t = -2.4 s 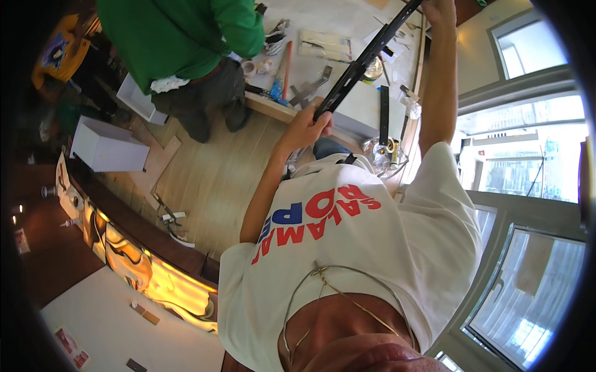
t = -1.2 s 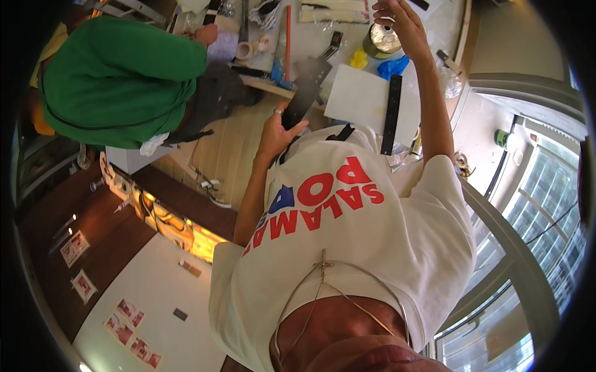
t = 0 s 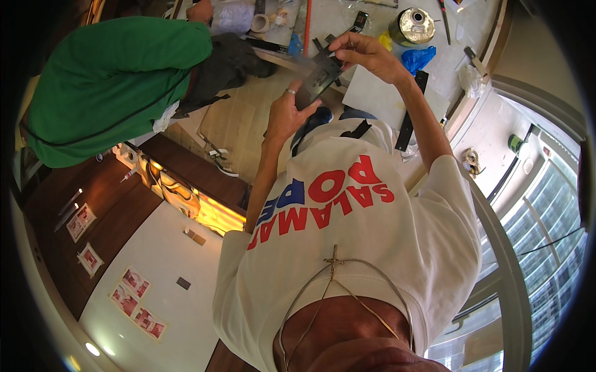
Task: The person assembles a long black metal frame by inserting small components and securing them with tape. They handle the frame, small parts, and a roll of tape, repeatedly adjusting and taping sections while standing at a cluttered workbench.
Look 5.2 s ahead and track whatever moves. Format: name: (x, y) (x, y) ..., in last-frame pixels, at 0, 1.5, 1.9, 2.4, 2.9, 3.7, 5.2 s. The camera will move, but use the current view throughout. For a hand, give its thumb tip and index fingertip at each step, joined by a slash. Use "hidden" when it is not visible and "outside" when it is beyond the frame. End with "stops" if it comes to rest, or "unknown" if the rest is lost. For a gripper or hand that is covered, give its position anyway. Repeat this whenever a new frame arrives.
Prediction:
black metal drawer slide: (316, 80) (262, 91) (266, 85) (260, 89) (253, 85) (227, 76) (191, 31)
black metal drawer slide: (411, 113) (412, 110) (413, 107) (400, 100) (280, 63) (210, 88) (182, 22)
left hand: (317, 103)/(303, 86) (245, 73)/(263, 60) (244, 70)/(268, 56) (235, 74)/(261, 58) (230, 72)/(250, 62) (224, 76)/(232, 73) (165, 25)/(186, 10)
right hand: (339, 53)/(330, 51) (419, 101)/(435, 101) (406, 111)/(422, 108) (397, 99)/(410, 94) (295, 64)/(301, 47) (239, 95)/(233, 74) (249, 33)/(244, 43)

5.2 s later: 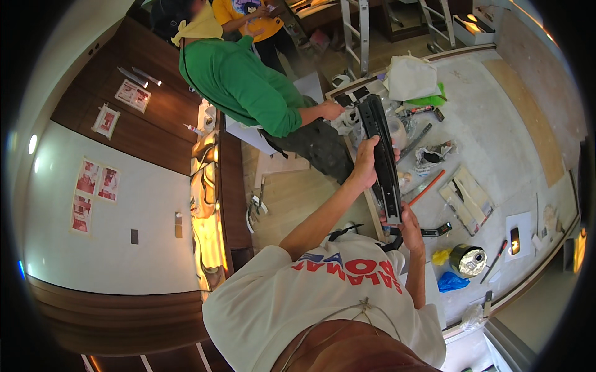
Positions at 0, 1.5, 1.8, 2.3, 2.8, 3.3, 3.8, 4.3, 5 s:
black metal drawer slide: (380, 160) (383, 181) (380, 184) (379, 188) (393, 187) (413, 211) (411, 230) (416, 227) (411, 229)
black metal drawer slide: (390, 158) (404, 165) (400, 169) (394, 176) (431, 221) (431, 292) (430, 291) (445, 274) (445, 274)
left hand: (375, 135)/(392, 141) (378, 157)/(386, 155) (380, 161)/(378, 157) (377, 162)/(375, 159) (400, 177)/(402, 167) (420, 208)/(428, 200) (425, 223)/(430, 219) (425, 227)/(435, 218) (424, 217)/(431, 222)
right hand: (403, 208)/(390, 203) (400, 200)/(400, 195) (399, 206)/(405, 192) (394, 210)/(402, 194) (421, 249)/(430, 241) (403, 308)/(413, 308) (404, 304)/(415, 305) (446, 220)/(455, 211) (450, 218)/(458, 209)

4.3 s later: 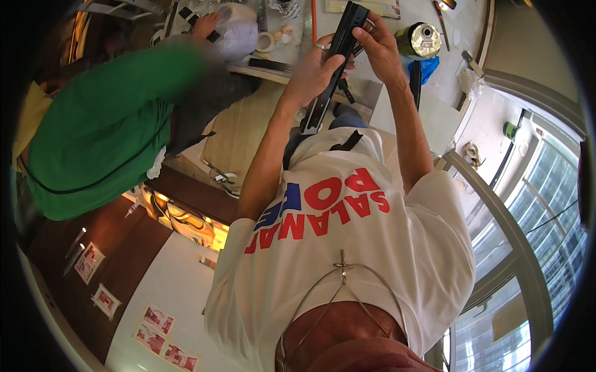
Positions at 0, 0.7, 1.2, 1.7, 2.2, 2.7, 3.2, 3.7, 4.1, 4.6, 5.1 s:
black metal drawer slide: (334, 67) (331, 77) (316, 89) (291, 55) (281, 34) (311, 50) (307, 56) (321, 62) (331, 65) (316, 74) (311, 74)
left hand: (342, 59)/(343, 40) (328, 54)/(343, 49) (315, 56)/(333, 50) (257, 18)/(276, 15) (266, 18)/(277, 14) (315, 38)/(312, 23) (312, 53)/(308, 36) (311, 48)/(326, 44) (320, 48)/(342, 62) (299, 39)/(320, 45) (290, 36)/(321, 53)
right hand: (358, 31)/(356, 14) (358, 26)/(357, 10) (348, 10)/(341, 10) (313, 97)/(310, 88) (313, 97)/(310, 94) (323, 5)/(316, 4) (306, 12)/(307, 6) (332, 13)/outside outside outside outside

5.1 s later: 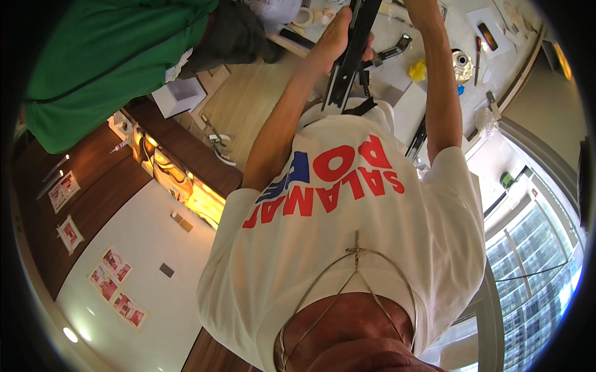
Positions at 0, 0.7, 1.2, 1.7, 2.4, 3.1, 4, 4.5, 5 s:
black metal drawer slide: (352, 48) (354, 55) (358, 49) (361, 45) (357, 41) (351, 34) (352, 34) (356, 34) (357, 35)
left hand: (346, 8)/(367, 34) (361, 36)/(368, 39) (353, 31)/(368, 42) (355, 27)/(370, 37) (368, 33)/(371, 27) (360, 27)/(361, 28) (341, 15)/(360, 30) (356, 24)/(365, 23) (365, 31)/(366, 23)
right hand: outside outside (379, 3)/outside (385, 0)/outside outside outside outside outside outside

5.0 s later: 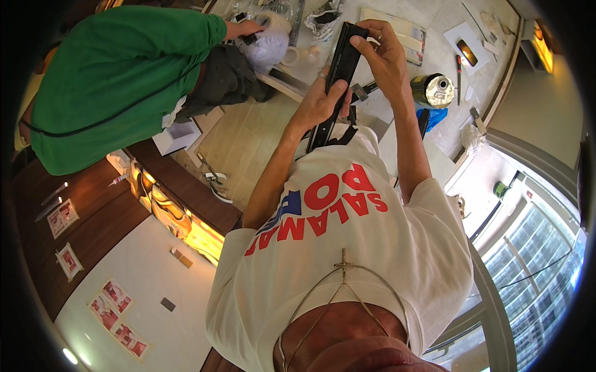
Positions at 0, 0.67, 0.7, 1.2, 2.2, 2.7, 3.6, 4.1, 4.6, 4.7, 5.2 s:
black metal drawer slide: (337, 86) (339, 90) (339, 90) (306, 58) (308, 78) (299, 124) (288, 137) (290, 143) (296, 139) (297, 138) (294, 114)
left hand: (344, 81)/(346, 70) (328, 71)/(350, 95) (328, 69)/(350, 94) (270, 12)/(301, 19) (307, 80)/(306, 81) (299, 102)/(307, 120) (290, 134)/(284, 132) (292, 139)/(287, 136) (299, 129)/(303, 131) (301, 128)/(304, 129) (296, 119)/(294, 115)
right hand: (354, 41)/(356, 27) (363, 33)/(362, 28) (362, 33)/(361, 26) (323, 90)/(320, 81) (340, 36)/(338, 31) (327, 78)/(325, 73) (300, 107)/(299, 107) (304, 112)/(303, 111) (321, 102)/(320, 101) (323, 98)/(323, 98) (326, 52)/(331, 47)

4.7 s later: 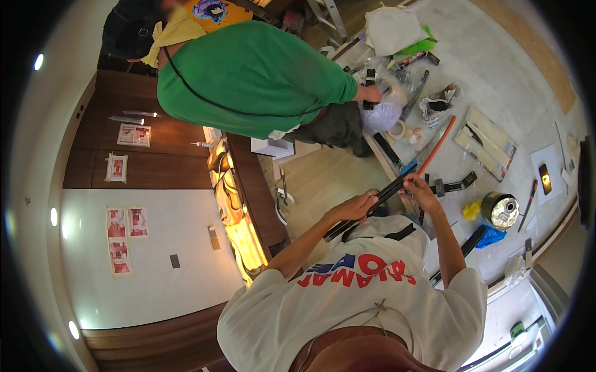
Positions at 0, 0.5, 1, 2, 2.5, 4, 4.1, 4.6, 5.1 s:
black metal drawer slide: (369, 205) (376, 184) (388, 177) (388, 171) (386, 159) (394, 180) (393, 184) (388, 184) (363, 176)
thin black perforated inner rail: hidden hidden hidden hidden hidden (409, 180) (409, 183) (462, 177) (466, 160)
left hand: (375, 198)/(378, 200) (375, 189)/(375, 184) (375, 183)/(382, 177) (380, 178)/(384, 169) (378, 158)/(386, 152) (400, 158)/(409, 181) (392, 158)/(405, 175) (387, 159)/(404, 178) (365, 170)/(369, 162)
right hand: (405, 181)/(405, 181) (423, 143)/(429, 139) (437, 136)/(442, 126) (413, 148)/(422, 138) (413, 119)/(421, 110) (446, 124)/(443, 133) (456, 127)/(452, 128) (520, 134)/(513, 137) (495, 177)/(492, 176)

